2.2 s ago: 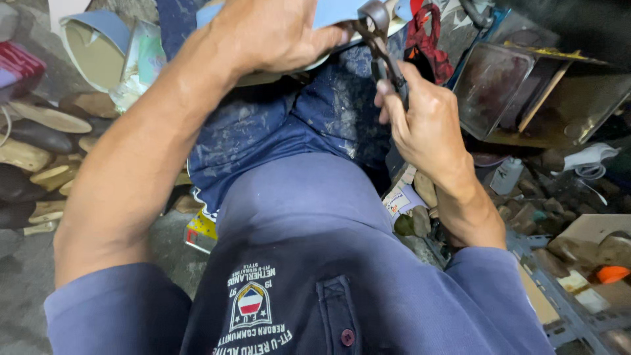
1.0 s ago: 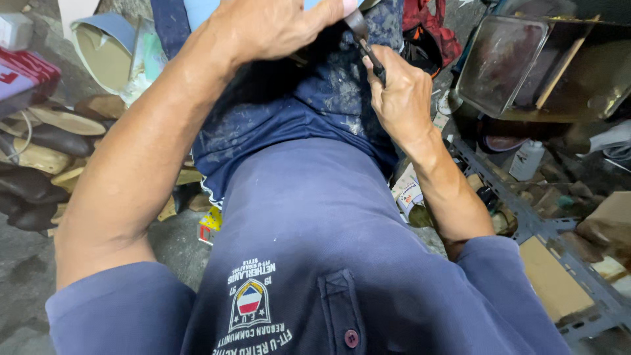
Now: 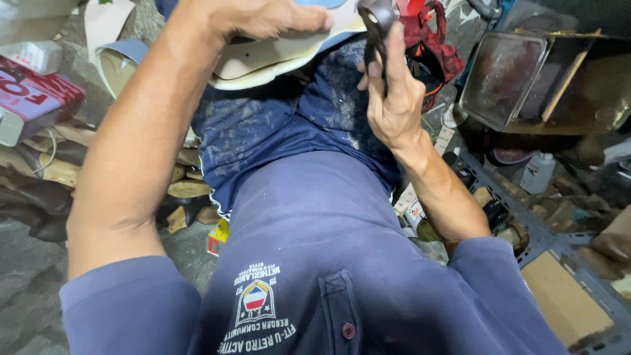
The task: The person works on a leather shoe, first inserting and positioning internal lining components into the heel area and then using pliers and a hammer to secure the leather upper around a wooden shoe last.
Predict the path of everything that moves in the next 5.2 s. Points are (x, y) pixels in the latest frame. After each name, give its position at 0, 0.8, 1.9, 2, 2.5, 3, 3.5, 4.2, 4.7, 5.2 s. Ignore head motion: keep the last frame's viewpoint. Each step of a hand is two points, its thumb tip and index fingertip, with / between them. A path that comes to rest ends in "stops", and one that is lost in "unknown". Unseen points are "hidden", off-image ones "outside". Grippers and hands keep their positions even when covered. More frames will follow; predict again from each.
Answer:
light blue leather shoe on wooden last: (286, 39) (327, 78) (293, 60) (292, 59) (293, 65) (296, 66) (298, 68) stops
black-handled metal pincers: (379, 39) (420, 65) (410, 80) stops
left hand: (328, 21)/(300, 32) (299, 163)/(297, 144) (253, 26)/(302, 7) (245, 22)/(298, 5) (239, 34)/(294, 17) (239, 43)/(295, 28) (243, 30)/(303, 14) (236, 22)/outside (239, 20)/outside (242, 24)/outside
right hand: (375, 65)/(400, 33) (400, 65)/(396, 66) (397, 89)/(388, 90) stops

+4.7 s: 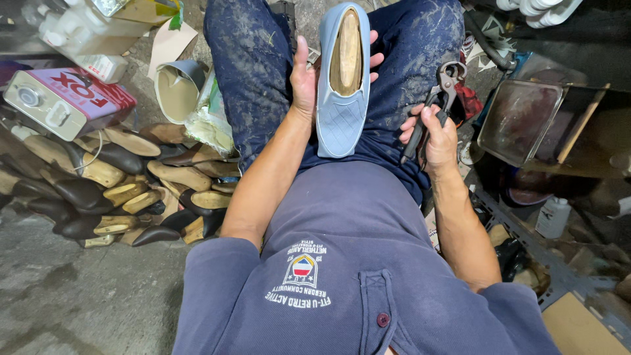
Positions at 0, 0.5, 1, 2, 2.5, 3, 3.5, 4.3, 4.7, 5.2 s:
light blue leather shoe on wooden last: (343, 81) (344, 81) (340, 64) (345, 72) (344, 75) (344, 76) (344, 75) (344, 75) (344, 75) (312, 68)
left hand: (300, 41)/(361, 28) (303, 43)/(365, 31) (287, 80)/(317, 45) (289, 62)/(361, 59) (290, 61)/(362, 59) (290, 61)/(364, 61) (292, 61)/(363, 62) (292, 60)/(362, 61) (291, 62)/(363, 62) (252, 77)/(287, 41)

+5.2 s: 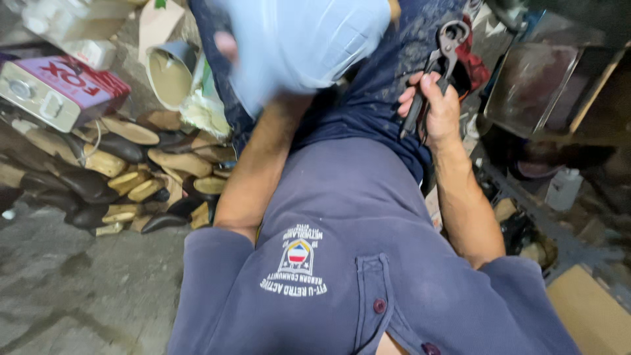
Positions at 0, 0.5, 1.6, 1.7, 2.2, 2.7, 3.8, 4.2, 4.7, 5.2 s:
light blue leather shoe on wooden last: (301, 39) (324, 23) (352, 41) (338, 61) (343, 80) (344, 80) (332, 85) (359, 89) (357, 134) (353, 93)
black-handled metal pincers: (440, 67) (439, 70) hidden hidden hidden hidden hidden hidden hidden (405, 132)
left hand: (238, 53)/(273, 12) outside (356, 85)/(320, 11) (335, 102)/(317, 26) (347, 94)/(337, 57) (317, 122)/(339, 72) (349, 54)/(326, 79) (390, 50)/(390, 38) (330, 104)/(362, 103) (334, 88)/(345, 54)
right hand: (425, 77)/(412, 81) (427, 75)/(414, 77) (396, 9)/outside (369, 26)/outside (377, 49)/(371, 31) (392, 13)/(373, 28) (362, 20)/(351, 50) (383, 111)/(397, 76) (409, 112)/(418, 52) (414, 129)/(414, 121)

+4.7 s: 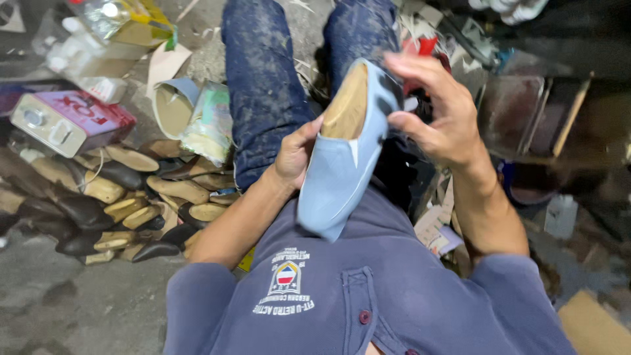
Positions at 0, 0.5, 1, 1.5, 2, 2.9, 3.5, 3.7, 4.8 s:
light blue leather shoe on wooden last: (347, 148) (342, 110) (321, 68) (318, 67) (334, 68) (341, 63) (315, 35) (320, 26) (311, 45)
black-handled metal pincers: hidden (394, 151) (410, 113) (410, 113) (403, 111) (409, 124) (382, 71) (372, 59) (398, 67)
left hand: (321, 120)/(351, 120) (325, 104)/(335, 76) (269, 50)/(331, 43) (267, 48)/(328, 40) (290, 74)/(336, 76) (348, 62)/(329, 33) (344, 29)/(323, 22) (348, 19)/(337, 13) (345, 58)/(340, 28)
right hand: (388, 116)/(394, 65) (402, 148)/(401, 140) (397, 124)/(387, 131) (398, 123)/(388, 132) (391, 124)/(382, 132) (391, 143)/(390, 150) (389, 96)/(364, 79) (388, 83)/(349, 80) (400, 87)/(397, 90)

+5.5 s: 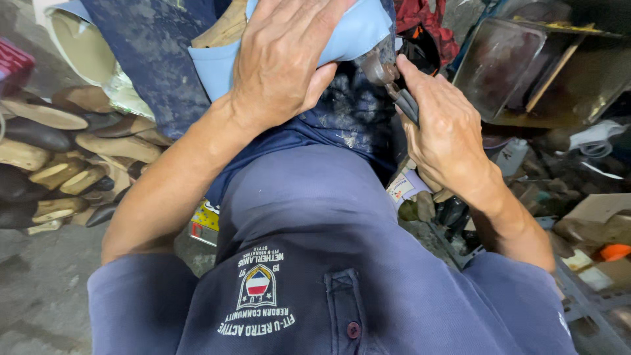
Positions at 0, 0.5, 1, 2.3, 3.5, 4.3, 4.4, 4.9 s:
light blue leather shoe on wooden last: (294, 39) (292, 48) (293, 26) (302, 34) hidden hidden hidden (311, 43)
black-handled metal pincers: (394, 89) (399, 85) (386, 67) (382, 73) (378, 71) (393, 57) (394, 51) (422, 79)
left hand: (330, 72)/outside (331, 72)/(355, 16) (333, 43)/(338, 1) (332, 48)/(314, 25) unknown
right hand: (400, 105)/(404, 62) (403, 120)/(412, 128) (383, 94)/(379, 93) (381, 91)/(374, 90) (386, 89)/(378, 78) (394, 80)/(423, 37) (393, 73)/(414, 33) (407, 90)/(439, 63)

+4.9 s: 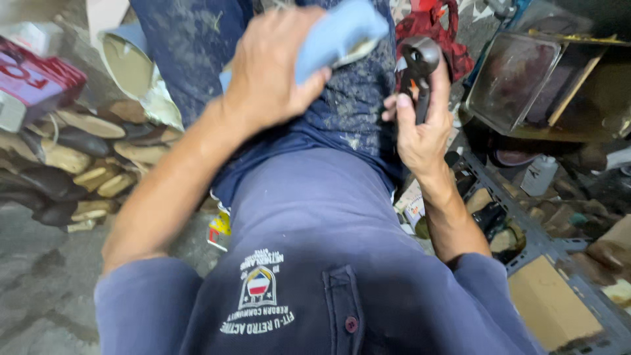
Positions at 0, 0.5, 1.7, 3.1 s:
light blue leather shoe on wooden last: (311, 47) (291, 57) (272, 49) (325, 48)
black-handled metal pincers: (416, 79) (419, 80) (401, 88) (389, 110)
left hand: (327, 76)/(327, 10) (317, 140)/(320, 125) (227, 16)/outside (339, 75)/(323, 11)
right hand: (403, 90)/(432, 62) (407, 95)/(411, 74) (389, 88)/(399, 68) (380, 131)/(372, 107)

